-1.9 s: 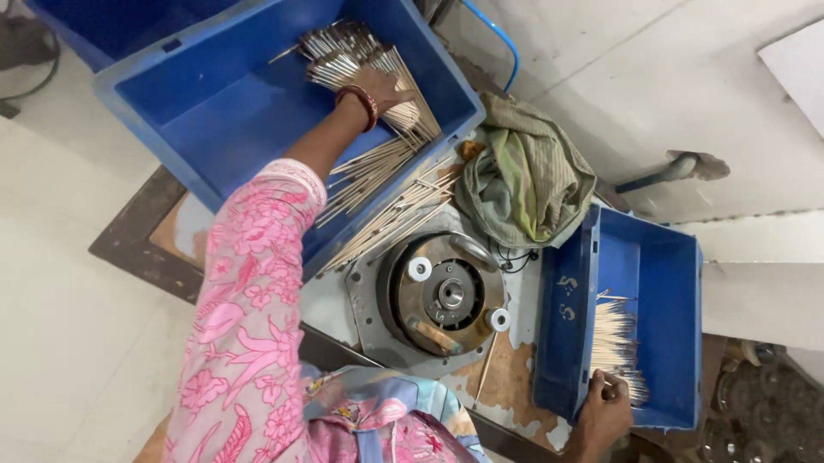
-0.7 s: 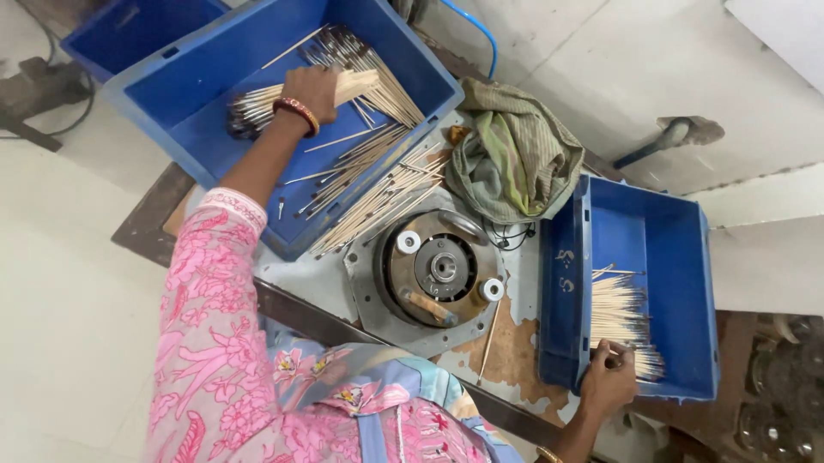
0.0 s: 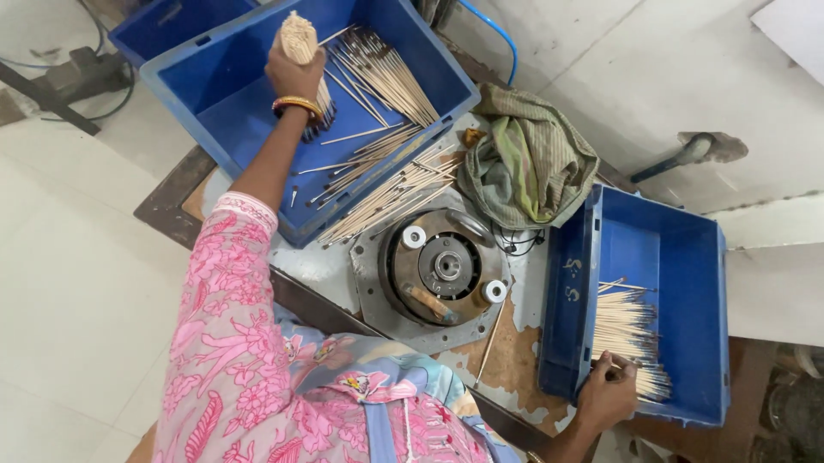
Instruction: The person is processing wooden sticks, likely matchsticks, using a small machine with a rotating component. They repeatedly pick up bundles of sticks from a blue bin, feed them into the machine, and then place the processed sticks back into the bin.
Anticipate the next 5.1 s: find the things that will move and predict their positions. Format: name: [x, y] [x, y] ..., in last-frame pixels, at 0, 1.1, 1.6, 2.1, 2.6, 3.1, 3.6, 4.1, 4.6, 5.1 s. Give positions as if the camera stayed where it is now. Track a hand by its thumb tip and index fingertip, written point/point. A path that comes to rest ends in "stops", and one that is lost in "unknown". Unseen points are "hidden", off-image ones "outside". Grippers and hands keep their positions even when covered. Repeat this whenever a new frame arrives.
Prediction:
large bundle of wooden brush sticks: [304, 71] [397, 318] [401, 307] [373, 324] [375, 323] [380, 317] [382, 321] [368, 328] [392, 316] [372, 321]
small bunch of wooden brush sticks: hidden hidden [455, 314] [542, 307] [481, 283] [527, 308] [506, 294] [479, 289] [460, 316] [474, 285]
left hand: [318, 45]/[290, 29] [431, 303]/[439, 270] [426, 297]/[431, 272] [393, 294]/[394, 291] [395, 312]/[397, 288] [410, 309]/[410, 285] [409, 318]/[413, 283] [394, 316]/[398, 295] [418, 322]/[427, 284] [399, 307]/[399, 284]
right hand: [605, 352]/[610, 358] [423, 260]/[418, 245] [461, 285]/[478, 258] [565, 306]/[548, 306] [471, 281]/[470, 278] [478, 307]/[473, 300] [474, 290]/[463, 291] [478, 296]/[480, 277] [455, 330]/[458, 318] [469, 292]/[464, 275]

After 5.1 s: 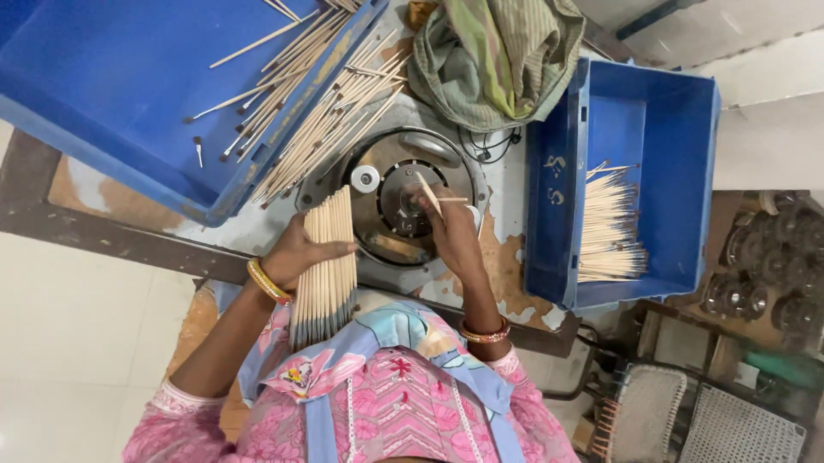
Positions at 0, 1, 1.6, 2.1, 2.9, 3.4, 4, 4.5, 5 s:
large bundle of wooden brush sticks: [326, 268] [356, 257] [329, 266] [336, 278] [339, 274] [361, 254] [336, 265] [337, 274] [358, 260]
small bunch of wooden brush sticks: [435, 203] [407, 241] [438, 211] [431, 207] [432, 209] [402, 241] [435, 209] [427, 208] [403, 245]
left hand: [352, 248]/[349, 218] [385, 262]/[397, 220] [357, 250]/[355, 229] [366, 264]/[368, 232] [361, 238]/[363, 225] [383, 267]/[394, 225] [362, 252]/[362, 219] [360, 238]/[361, 225] [387, 270]/[403, 228]
right hand: [431, 212]/[422, 194] [411, 250]/[420, 222] [434, 215]/[432, 196] [449, 219]/[446, 208] [450, 214]/[442, 195] [409, 259]/[411, 245] [435, 215]/[433, 195] [447, 217]/[444, 208] [409, 259]/[411, 233]

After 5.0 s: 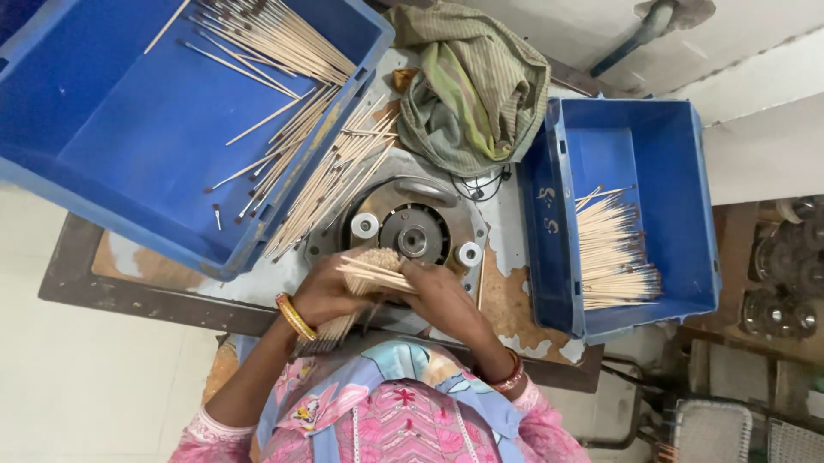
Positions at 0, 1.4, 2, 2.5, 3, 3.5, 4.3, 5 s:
large bundle of wooden brush sticks: [350, 296] [340, 304] [328, 303] [340, 302] stops
small bunch of wooden brush sticks: [393, 279] [417, 244] [405, 235] [437, 254] [418, 244] [411, 242] [416, 242] [425, 237]
left hand: [378, 303]/[389, 263] [362, 289]/[358, 265] [342, 284]/[344, 273] [369, 286]/[364, 258] [355, 292]/[352, 272] [349, 279]/[352, 269] [353, 278]/[356, 268] [363, 288]/[361, 272]
right hand: [399, 292]/[399, 268] [418, 250]/[414, 227] [428, 245]/[423, 229] [414, 281]/[417, 264] [420, 250]/[410, 233] [433, 248]/[426, 229] [433, 253]/[427, 228] [446, 248]/[447, 237]

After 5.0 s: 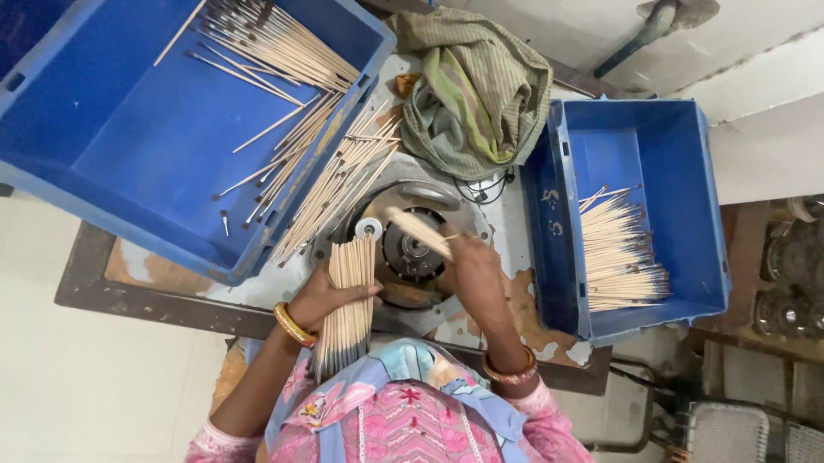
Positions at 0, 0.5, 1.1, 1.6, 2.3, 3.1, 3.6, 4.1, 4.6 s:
small bunch of wooden brush sticks: [431, 239] [403, 265] [416, 243] [430, 233] [434, 262] [419, 272] [418, 240] [421, 241] [391, 281]
left hand: [371, 291]/[370, 275] [377, 297]/[382, 270] [353, 295]/[353, 277] [370, 282]/[366, 269] [379, 293]/[374, 266] [381, 299]/[380, 266] [360, 294]/[358, 275] [375, 296]/[375, 273] [380, 302]/[385, 266]
right hand: [453, 250]/[454, 239] [410, 274]/[416, 248] [428, 251]/[426, 234] [448, 248]/[452, 235] [415, 284]/[419, 270] [417, 294]/[413, 271] [426, 253]/[423, 231] [443, 250]/[437, 227] [394, 285]/[403, 273]

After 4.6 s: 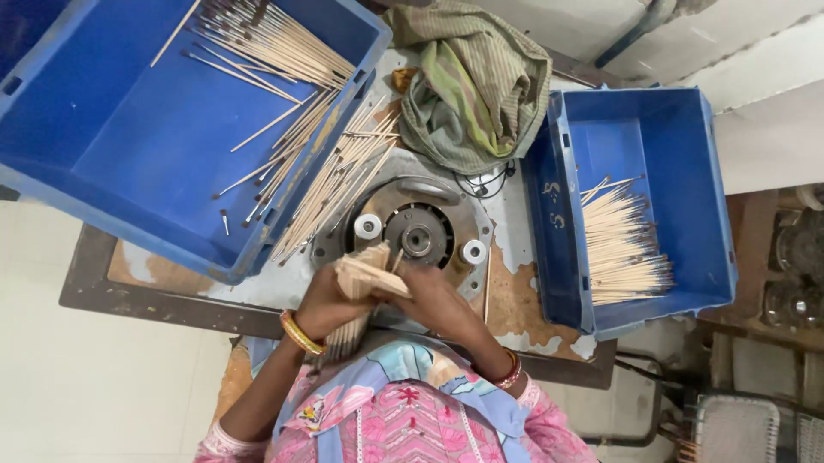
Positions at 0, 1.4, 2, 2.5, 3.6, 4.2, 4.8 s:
small bunch of wooden brush sticks: [389, 280] [418, 241] [423, 241] [398, 291] [423, 251] [439, 262] [428, 263]
left hand: [378, 302]/[383, 266] [353, 297]/[350, 273] [361, 282]/[360, 268] [383, 317]/[388, 281] [361, 286]/[363, 275] [381, 309]/[381, 289] [389, 314]/[386, 275]
right hand: [393, 284]/[401, 272] [426, 254]/[423, 237] [442, 251]/[434, 224] [404, 310]/[397, 283] [437, 254]/[435, 235] [411, 270]/[415, 273] [414, 264]/[409, 254]

